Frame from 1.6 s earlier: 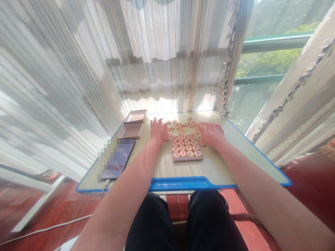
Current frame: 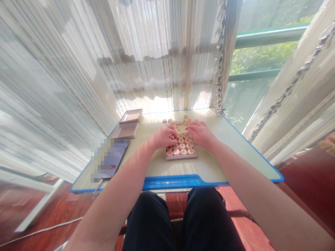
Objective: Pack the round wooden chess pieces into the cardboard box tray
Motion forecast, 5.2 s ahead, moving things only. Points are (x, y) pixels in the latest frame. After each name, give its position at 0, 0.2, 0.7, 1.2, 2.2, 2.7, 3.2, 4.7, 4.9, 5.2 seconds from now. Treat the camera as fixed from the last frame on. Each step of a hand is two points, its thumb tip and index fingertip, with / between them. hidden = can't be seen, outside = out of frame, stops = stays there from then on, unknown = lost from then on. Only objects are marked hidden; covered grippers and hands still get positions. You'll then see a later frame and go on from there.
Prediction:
left hand: (175, 141)/(177, 141) (176, 139)/(177, 140) (171, 131)/(173, 131) (164, 120)/(168, 119) (154, 115)/(147, 106) (161, 124)/(140, 109) (110, 109)/(114, 100) unknown
right hand: (189, 129)/(185, 130) (189, 129)/(185, 130) (203, 121)/(196, 118) (200, 121)/(195, 119) (201, 120)/(198, 110) (199, 123)/(198, 111) (177, 105)/(167, 94) (135, 116)/(134, 118) (135, 118)/(136, 116) (135, 116)/(143, 106)

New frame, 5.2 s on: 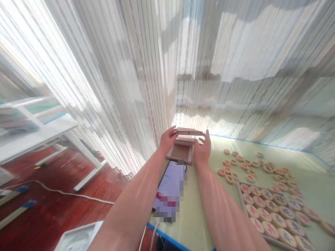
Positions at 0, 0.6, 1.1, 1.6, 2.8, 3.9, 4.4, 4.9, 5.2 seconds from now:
printed cardboard box lid: (189, 132) (186, 127) (190, 130) (188, 127) (180, 137) (288, 216) (273, 209) stops
left hand: (179, 135)/(178, 127) (173, 126)/(173, 126) (174, 128)/(173, 126) (179, 132)/(182, 133) (167, 138)/(169, 134) (271, 206)/(266, 191) (256, 201)/(251, 182) (249, 203)/(250, 181) (250, 205)/(250, 184)
right hand: (197, 139)/(207, 129) (199, 135)/(204, 129) (204, 134)/(196, 139) (196, 135)/(194, 136) (202, 142)/(197, 136) outside/(306, 219) (321, 235)/(296, 219) (306, 232)/(291, 216) (305, 232)/(291, 214)

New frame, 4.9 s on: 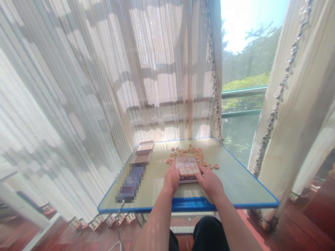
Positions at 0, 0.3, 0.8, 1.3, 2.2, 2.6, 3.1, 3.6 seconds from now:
printed cardboard box lid: (187, 167) (187, 167) (188, 168) (188, 169) (190, 178) (208, 184) (244, 182) (240, 168)
cardboard box tray filled with chess pieces: (187, 180) (187, 180) (187, 180) (189, 181) (191, 191) (211, 201) (252, 200) (245, 180)
left hand: (177, 169)/(178, 158) (177, 170)/(178, 160) (177, 170)/(177, 161) (178, 172)/(179, 162) (182, 177)/(183, 171) (203, 192)/(204, 184) (248, 191)/(239, 176) (239, 169)/(232, 160)
right hand: (197, 171)/(197, 169) (198, 171)/(197, 168) (198, 172)/(198, 167) (199, 174)/(199, 167) (197, 175)/(195, 169) (215, 187)/(209, 178) (260, 188)/(249, 179) (246, 169)/(242, 162)

